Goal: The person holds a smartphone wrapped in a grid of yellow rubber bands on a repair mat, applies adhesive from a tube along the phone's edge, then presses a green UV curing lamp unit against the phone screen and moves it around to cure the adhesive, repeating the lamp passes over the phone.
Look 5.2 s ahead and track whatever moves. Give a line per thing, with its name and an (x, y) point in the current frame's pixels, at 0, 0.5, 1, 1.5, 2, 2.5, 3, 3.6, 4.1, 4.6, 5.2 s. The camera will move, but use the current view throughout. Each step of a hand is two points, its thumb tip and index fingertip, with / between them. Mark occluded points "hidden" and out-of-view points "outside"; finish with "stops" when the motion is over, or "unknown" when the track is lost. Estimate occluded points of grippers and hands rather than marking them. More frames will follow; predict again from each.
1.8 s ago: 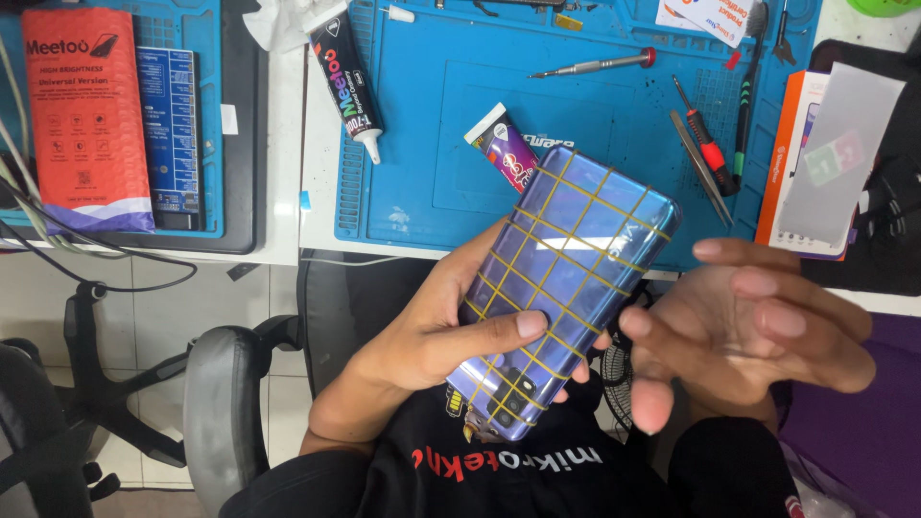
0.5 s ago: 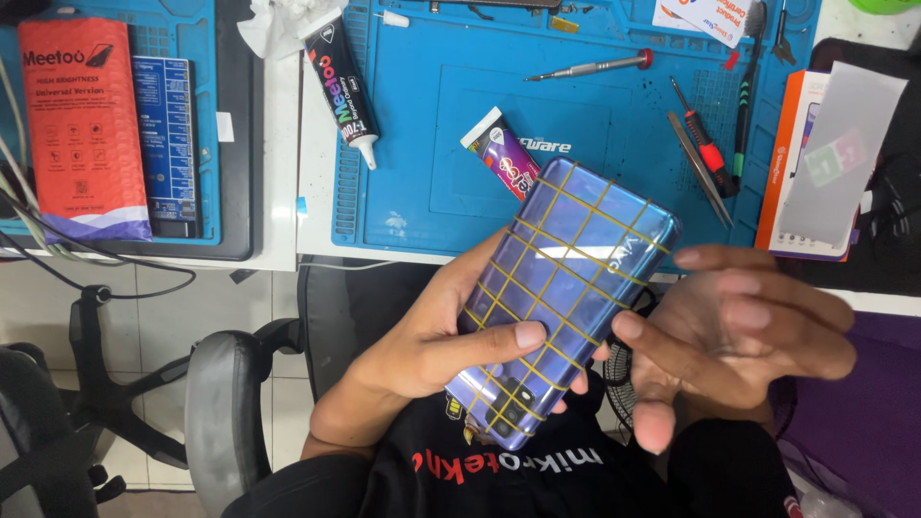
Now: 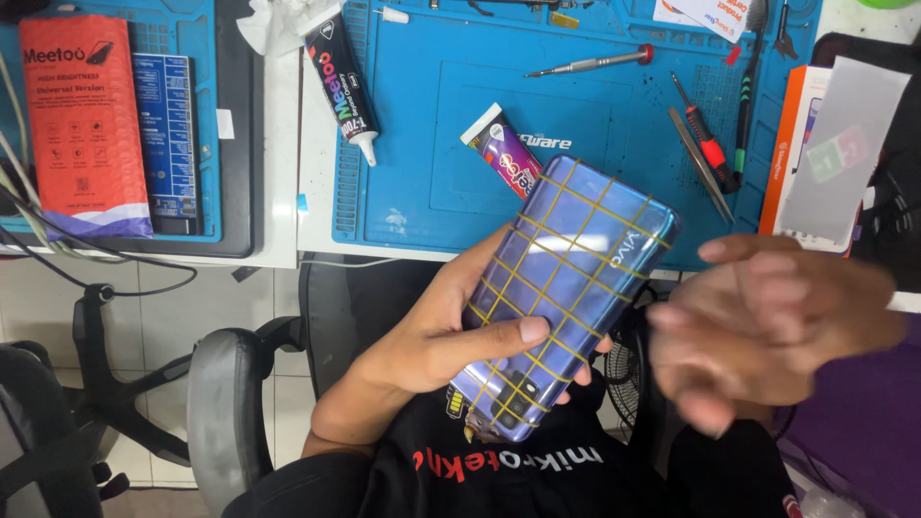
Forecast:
blue smartphone wrapped in yellow rubber bands: (564, 298) (546, 282) (539, 278) (540, 275) (539, 272) (541, 271) (545, 265) (561, 290) (561, 293) (434, 239) (269, 263)
left hand: (543, 333)/(574, 222) (537, 342)/(533, 238) (531, 331)/(534, 233) (532, 324)/(545, 232) (530, 319)/(545, 237) (529, 314)/(555, 232) (529, 294)/(559, 211) (535, 328)/(578, 248) (521, 302)/(577, 271) (333, 347)/(466, 177) (149, 264)/(303, 227)
right hand: (700, 433)/(664, 293) (602, 328)/(612, 288) (595, 313)/(603, 293) (598, 306)/(601, 298) (599, 303)/(603, 290) (600, 277)/(610, 285) (590, 320)/(669, 133) (647, 314)/(622, 170) (661, 290)/(593, 196) (566, 187)/(495, 194) (454, 147)/(463, 145)

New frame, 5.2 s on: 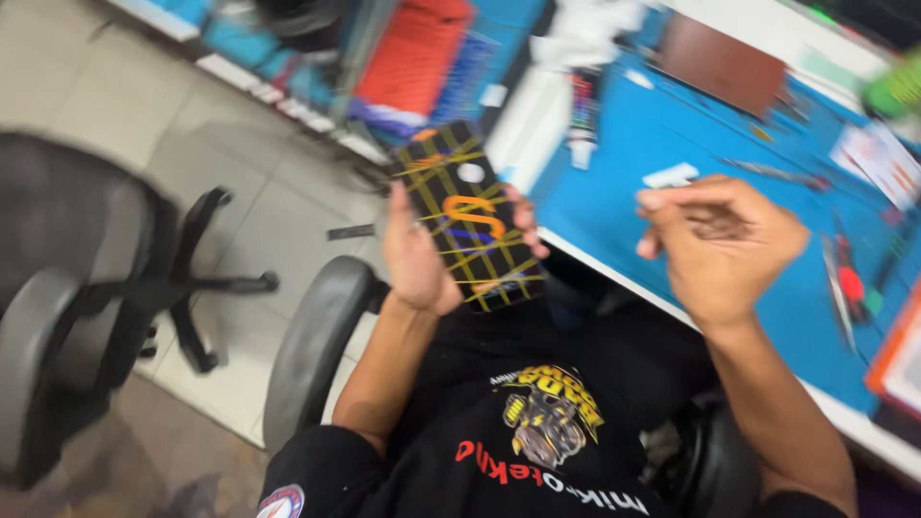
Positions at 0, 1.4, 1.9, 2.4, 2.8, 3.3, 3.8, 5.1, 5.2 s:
blue smartphone wrapped in yellow rubber bands: (468, 216) (238, 231) (253, 226) (245, 194) (427, 236) (689, 255) (721, 289) (669, 289) (668, 289)
green UV curing lamp with fan: hidden hidden hidden outside (527, 252) (856, 331) (872, 347) (868, 290) (852, 283)
left hand: (387, 177)/(510, 201) (176, 234)/(240, 195) (192, 224)/(254, 187) (164, 164)/(256, 141) (375, 165)/(488, 210) (663, 179)/(764, 258) (704, 224)/(795, 273) (649, 233)/(731, 247) (650, 235)/(728, 251)

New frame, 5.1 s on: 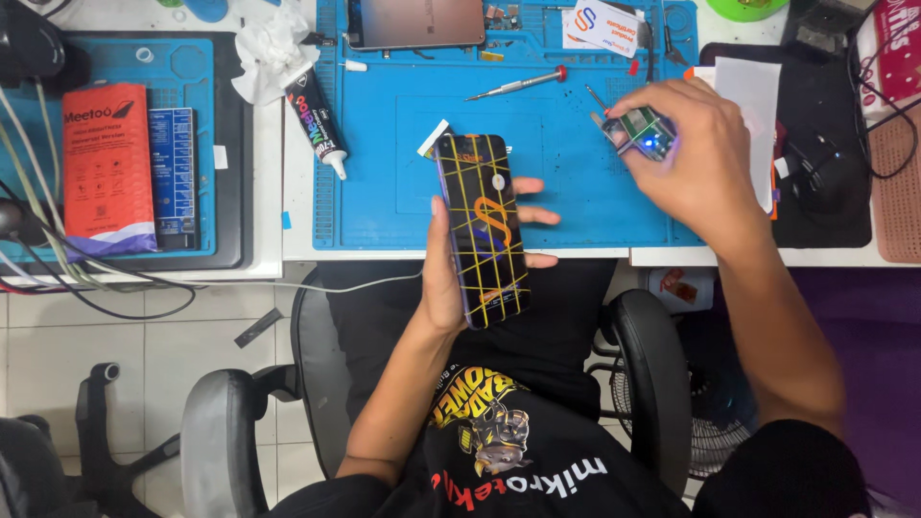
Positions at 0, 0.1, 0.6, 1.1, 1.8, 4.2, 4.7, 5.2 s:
blue smartphone wrapped in yellow rubber bands: (484, 230) (483, 231) (500, 227) (493, 223) (487, 222) (130, 424) (301, 324) (467, 165)
green UV curing lamp with fan: (640, 134) (630, 134) (606, 148) (598, 154) (595, 174) hidden (616, 136) (612, 110)
left hand: (429, 194)/(514, 162) (431, 196)/(515, 167) (453, 190)/(533, 172) (449, 189)/(526, 169) (442, 189)/(518, 169) (54, 447)/(85, 365) (219, 313)/(308, 251) (412, 135)/(476, 84)
right hand: (621, 136)/(623, 113) (607, 143)/(605, 119) (600, 174)/(595, 139) (614, 163)/(589, 159) (595, 168)/(568, 168) outside (592, 117)/(603, 96) (617, 109)/(634, 69)

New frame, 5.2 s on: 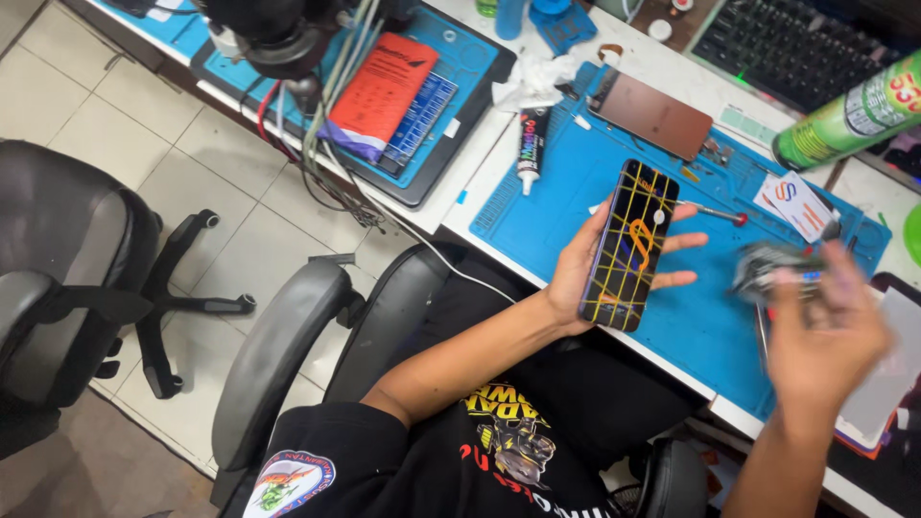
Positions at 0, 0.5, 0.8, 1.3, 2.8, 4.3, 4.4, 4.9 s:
blue smartphone wrapped in yellow rubber bands: (629, 245) (655, 294) (646, 339) (643, 360) (714, 280) (402, 269) (436, 274) (592, 298)
green UV curing lamp with fan: (777, 276) (715, 369) (794, 378) (764, 409) (701, 392) (420, 313) (457, 311) (635, 332)
white cable: (463, 273) (463, 273) (463, 273) (463, 273) (463, 273) hidden (300, 229) hidden
left hand: (605, 198)/(676, 190) (639, 241)/(716, 249) (629, 288)/(700, 305) (642, 311)/(708, 307) (709, 219)/(783, 262) (356, 295)/(427, 256) (390, 286)/(438, 231) (600, 299)/(636, 263)
right hand: (785, 278)/(818, 255) (656, 386)/(751, 350) (679, 358)/(778, 332) (646, 421)/(740, 377) (646, 374)/(720, 347) (368, 308)/(368, 293) (367, 316)/(365, 298) (617, 396)/(672, 362)

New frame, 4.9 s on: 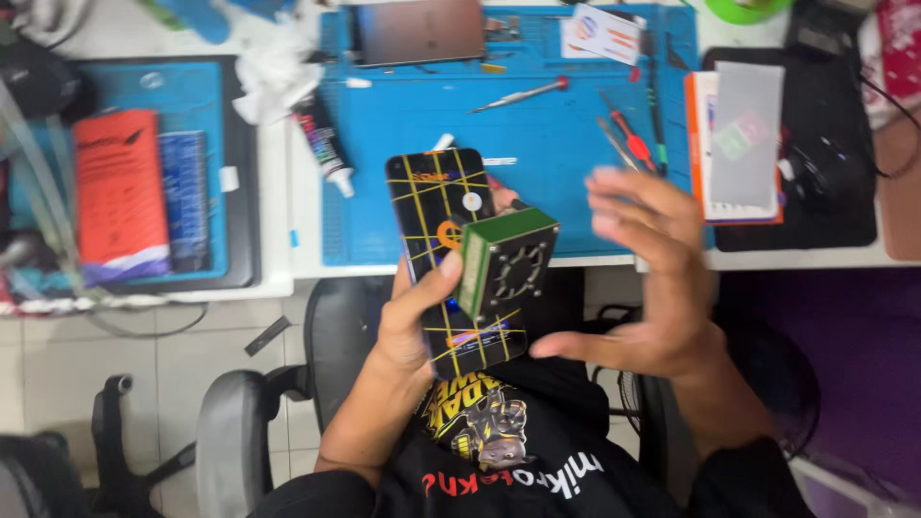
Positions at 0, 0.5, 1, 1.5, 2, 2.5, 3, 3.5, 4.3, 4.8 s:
blue smartphone wrapped in yellow rubber bands: (452, 259) (534, 207) (553, 198) (571, 222) (570, 220) (562, 210) (550, 203) (562, 208) (575, 213) (550, 207)
green UV curing lamp with fan: (508, 265) (582, 289) (578, 275) (571, 295) (565, 298) (574, 300) (622, 237) (636, 219) (578, 290) (632, 253)
left hand: (451, 262)/(475, 193) (494, 168)/(578, 158) (517, 177)/(586, 164) (527, 206)/(583, 219) (526, 202)/(587, 209) (521, 188)/(598, 186) (503, 166)/(577, 157) (511, 171)/(585, 161) (536, 190)/(603, 176) (498, 181)/(580, 171)
right hand: (530, 333)/(556, 270) (586, 327)/(615, 226) (569, 313)/(598, 203) (595, 328)/(614, 236) (583, 336)/(599, 233) (587, 336)/(605, 229) (626, 284)/(658, 181) (623, 268)/(676, 162) (583, 340)/(608, 233) (634, 308)/(665, 200)

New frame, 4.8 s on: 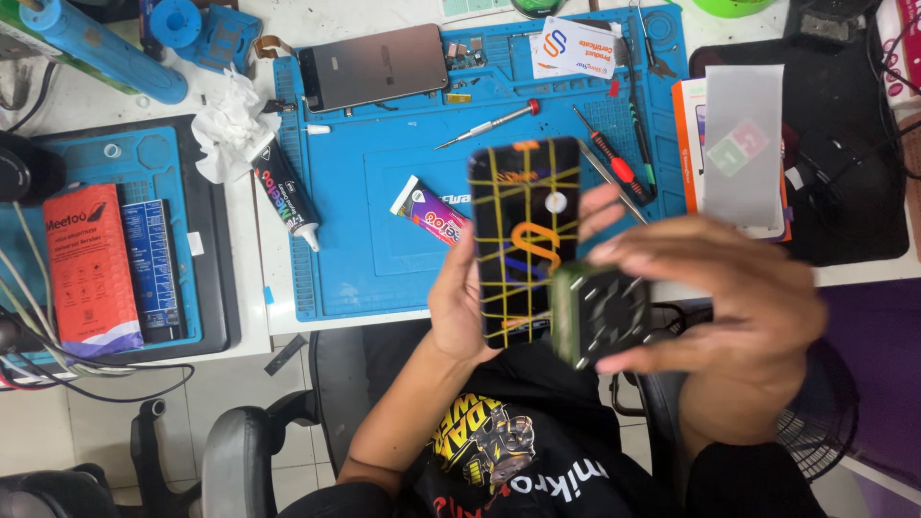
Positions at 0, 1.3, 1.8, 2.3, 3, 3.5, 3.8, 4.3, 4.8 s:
blue smartphone wrapped in yellow rubber bands: (527, 242) (548, 290) (529, 248) (490, 196) (552, 234) (557, 272) (575, 269) (572, 250) (573, 264)
green UV curing lamp with fan: (600, 312) (504, 429) (673, 299) (595, 338) (756, 266) (677, 357) (748, 216) (722, 243) (638, 289)
left hand: (468, 220)/(558, 200) (480, 262)/(557, 256) (470, 210)/(562, 196) (412, 164)/(524, 113) (540, 300)/(555, 177) (570, 357)/(540, 200) (604, 348)/(535, 208) (597, 317)/(532, 196) (519, 233)/(600, 235)
right hand: (607, 369)/(630, 257) (539, 462)/(545, 406) (620, 353)/(736, 255) (609, 404)/(648, 254) (739, 322)/(802, 205) (705, 366)/(744, 246) (746, 285)/(779, 169) (709, 297)/(780, 149) (616, 329)/(682, 224)

